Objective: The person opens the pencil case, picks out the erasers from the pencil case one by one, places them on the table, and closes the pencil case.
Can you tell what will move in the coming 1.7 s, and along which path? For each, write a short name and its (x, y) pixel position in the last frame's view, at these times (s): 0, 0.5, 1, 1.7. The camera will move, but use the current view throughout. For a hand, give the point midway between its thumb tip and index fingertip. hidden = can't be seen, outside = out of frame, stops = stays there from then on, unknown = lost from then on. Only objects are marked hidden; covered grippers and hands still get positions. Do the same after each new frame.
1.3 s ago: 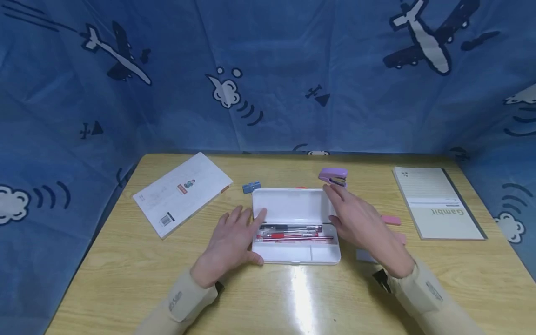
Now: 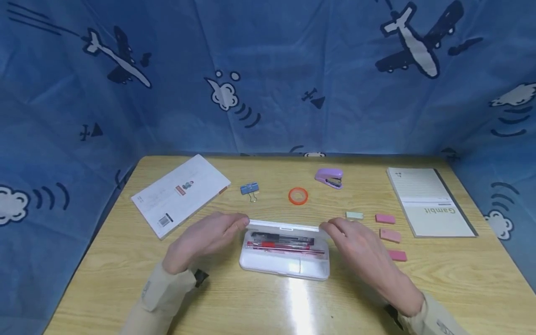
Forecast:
left hand: (250, 216) (252, 239) (255, 241) (257, 242)
right hand: (327, 225) (327, 242) (322, 257) (313, 242)

